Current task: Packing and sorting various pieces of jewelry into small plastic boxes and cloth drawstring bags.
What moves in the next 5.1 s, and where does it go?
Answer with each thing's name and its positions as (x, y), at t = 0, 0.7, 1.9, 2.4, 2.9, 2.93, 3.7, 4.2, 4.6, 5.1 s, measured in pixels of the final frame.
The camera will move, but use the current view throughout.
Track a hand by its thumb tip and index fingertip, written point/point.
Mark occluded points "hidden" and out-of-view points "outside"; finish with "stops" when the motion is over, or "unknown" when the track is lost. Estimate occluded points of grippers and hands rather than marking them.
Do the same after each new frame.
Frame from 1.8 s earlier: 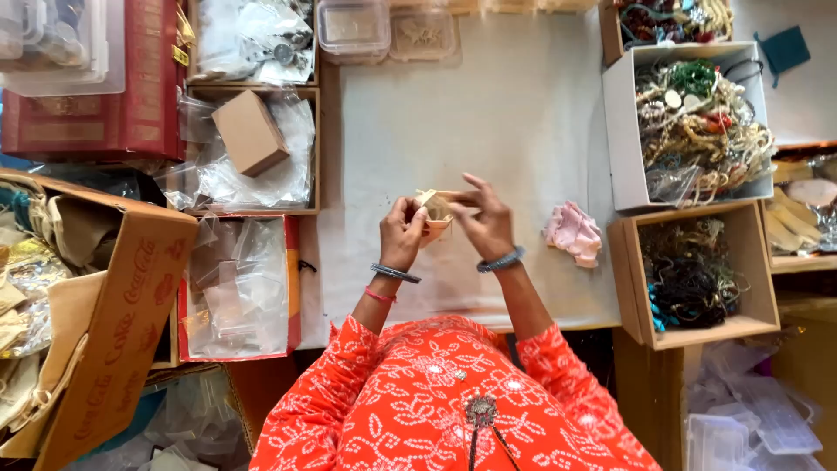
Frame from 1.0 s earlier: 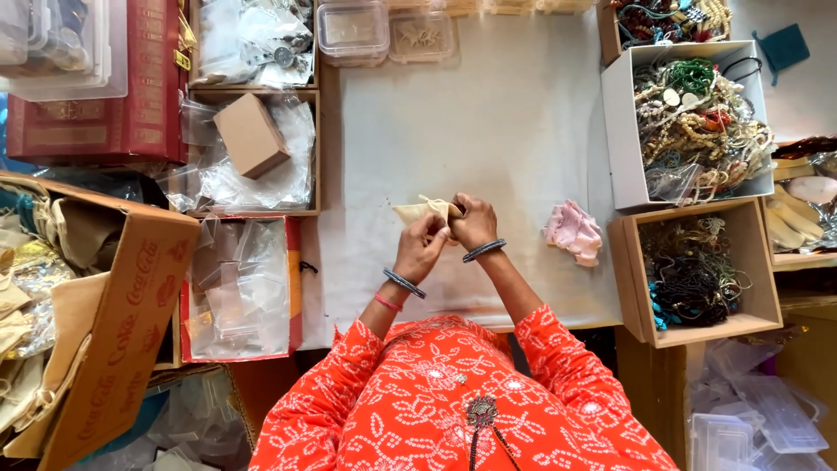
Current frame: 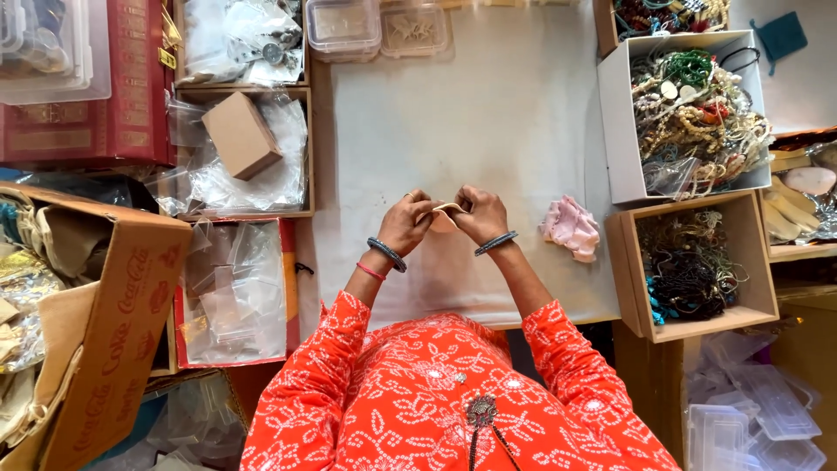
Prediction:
beige cloth drawstring pouch: (445, 217) (443, 214) (434, 229) (444, 237) (433, 248) (429, 248) (453, 176) (419, 196) stops
left hand: (434, 214)/(442, 204) (423, 205)/(422, 200) (404, 195)/(413, 200) (406, 198)/(411, 202) (397, 200)/(403, 205) (397, 200)/(403, 203) (307, 348)/(309, 344) (202, 461)/(192, 462) (221, 449)/outside outside
right hand: (445, 208)/(461, 207) (467, 214)/(467, 208) (444, 222)/(449, 211) (429, 235)/(438, 203) (443, 228)/(441, 222) (449, 227)/(446, 219) (496, 147)/(514, 137) (492, 190)/(502, 166) (488, 194)/(489, 178) (498, 195)/(498, 184)

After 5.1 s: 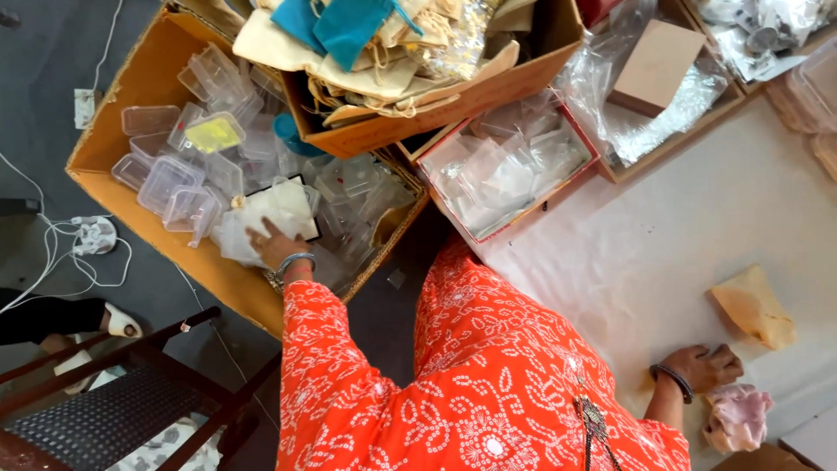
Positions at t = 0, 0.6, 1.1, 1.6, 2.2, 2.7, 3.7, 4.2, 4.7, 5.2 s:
pink wiping cloth: (739, 416) (739, 416) (739, 416) (739, 416) (739, 416) (739, 416) (739, 416) (739, 436) (739, 456) (802, 413)
frosted clear plastic box: (241, 238) (258, 249) (258, 240) (258, 240) (258, 240) (258, 240) hidden hidden hidden hidden
left hand: (299, 235)/(261, 214) (305, 255)/(299, 237) (319, 264)/(283, 256) (361, 261)/(350, 252) (382, 264)/(368, 247) (239, 210)/(210, 195) (538, 94)/(548, 68) (635, 213)/(652, 204) (695, 292)/(685, 271) (630, 334)/(653, 272)
right hand: (705, 353)/(719, 349) (703, 354)/(717, 349) (711, 361)/(726, 358) (714, 369)/(731, 367) (719, 380)/(734, 379) (733, 393)/(753, 395) (683, 409)/(698, 409) (726, 417)/(764, 429) (702, 433)/(727, 434) (761, 383)/(787, 387)

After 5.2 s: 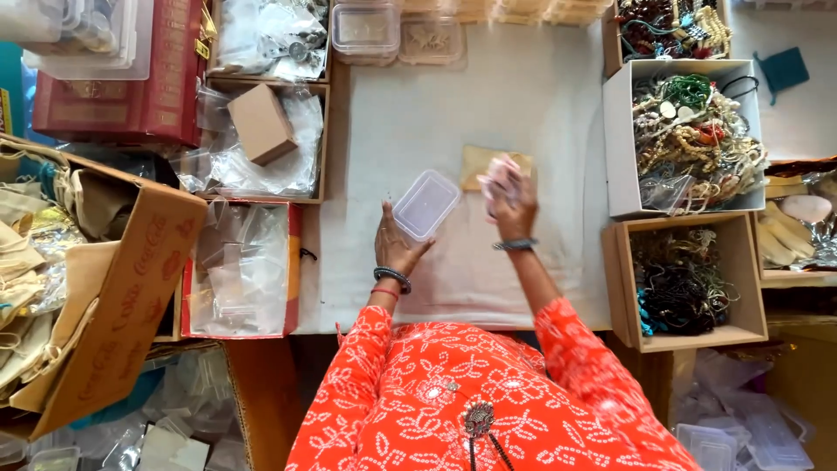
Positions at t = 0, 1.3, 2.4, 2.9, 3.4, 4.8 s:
pink wiping cloth: (501, 181) (435, 174) (493, 221) (460, 184) (449, 187) (435, 214)
clear plastic box with hinged lid: (426, 204) (422, 211) (429, 208) (462, 205) (464, 204) (413, 179)
left hand: (434, 243)/(381, 200) (430, 243)/(382, 198) (398, 196)/(398, 190) (411, 199)/(426, 192) (412, 193)/(429, 177) (404, 188)/(405, 176)
right hand: (493, 184)/(507, 167) (433, 186)/(424, 171) (488, 215)/(495, 208) (434, 197)/(439, 171) (427, 211)/(427, 181) (436, 230)/(434, 221)

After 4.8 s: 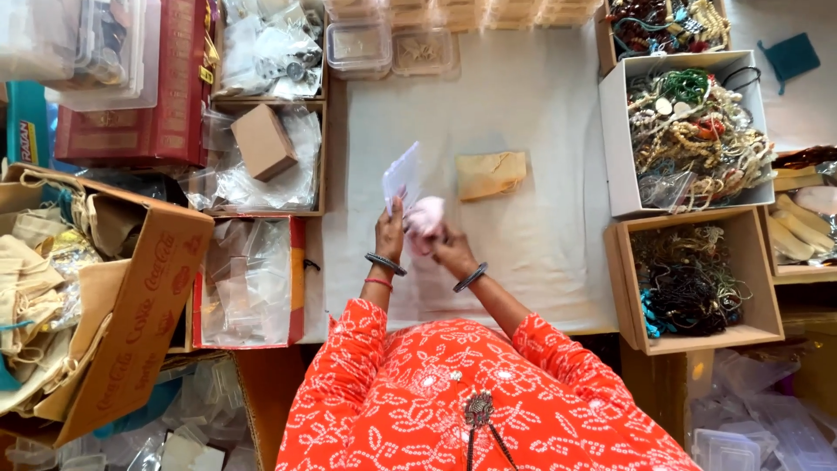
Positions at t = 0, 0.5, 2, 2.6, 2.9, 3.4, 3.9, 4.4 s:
pink wiping cloth: (424, 221) hidden (448, 195) (448, 184) (421, 199) (429, 218) (475, 202) (448, 213)
clear plastic box with hinged lid: (407, 190) (427, 186) (449, 180) (412, 166) (416, 170) (430, 178) (380, 194) (399, 198)
left hand: (398, 200)/(400, 188) (424, 197)/(419, 181) (439, 192)/(441, 192) (402, 184)/(412, 170) (405, 184)/(415, 174) (423, 194)/(426, 188) (346, 201)/(365, 189) (365, 205)/(387, 192)
right hand: (433, 238)/(431, 229) (419, 229)/(420, 204) (441, 222)/(430, 205) (461, 194)/(456, 179) (425, 213)/(423, 196) (424, 228)/(422, 221) (472, 207)/(474, 198) (448, 227)/(451, 195)

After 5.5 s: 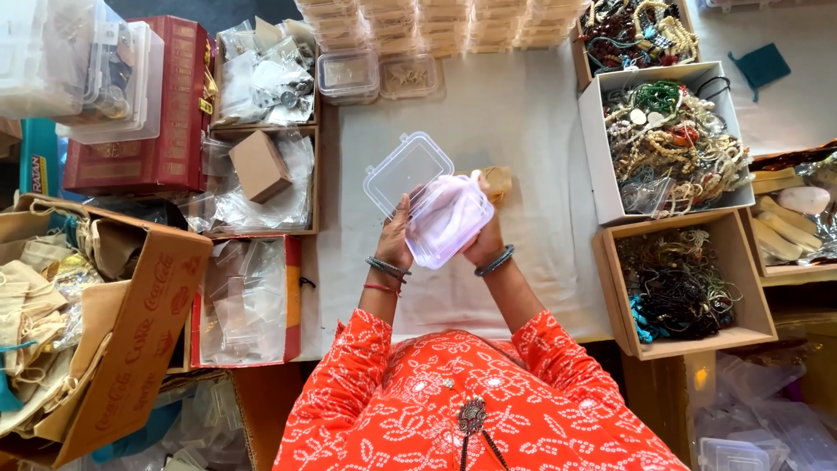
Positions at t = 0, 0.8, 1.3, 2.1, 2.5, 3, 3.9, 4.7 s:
pink wiping cloth: (454, 207) (451, 207) (446, 228) (464, 210) (497, 213) (418, 190) (412, 227) (456, 219)
clear plastic box with hinged lid: (435, 209) (422, 217) (419, 206) (422, 211) (416, 211) (404, 222) (411, 220) (423, 222)
left hand: (404, 197)/(422, 189) (408, 222)/(416, 214) (406, 227)/(423, 218) (409, 225)/(412, 211) (423, 248)/(405, 201) (419, 249)/(366, 211) (412, 247)/(368, 213) (418, 238)/(402, 226)
right hand: (481, 177)/(452, 177) (439, 226)/(451, 199) (450, 244)/(436, 238) (475, 200)/(473, 197) (512, 203)/(506, 201) (418, 205)/(407, 190) (414, 245)/(401, 233) (461, 226)/(460, 209)

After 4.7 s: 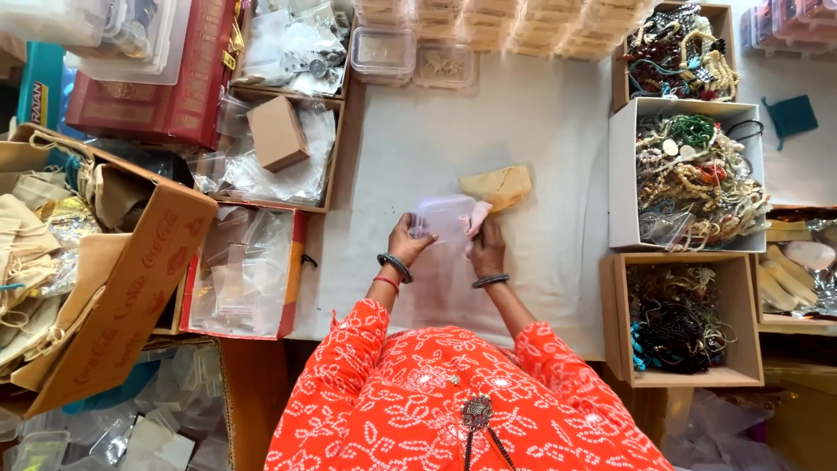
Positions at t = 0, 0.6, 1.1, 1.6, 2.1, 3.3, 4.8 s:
pink wiping cloth: (476, 221) (445, 204) (477, 228) (465, 248) (485, 240) (489, 234) (487, 245)
clear plastic box with hinged lid: (443, 218) (430, 222) (443, 223) (436, 213) (452, 229) stops
left hand: (437, 234)/(421, 218) (428, 241)/(422, 222) (433, 250)/(424, 232) (434, 232)/(426, 222) (435, 217)/(407, 196) (439, 209)/(429, 190) (452, 255)/(427, 206)
right hand: (481, 229)/(482, 212) (453, 215)/(445, 203) (481, 214)/(470, 208) (478, 233)/(468, 231) (481, 217)/(474, 218) (493, 218)/(487, 214) (489, 233)/(497, 220)

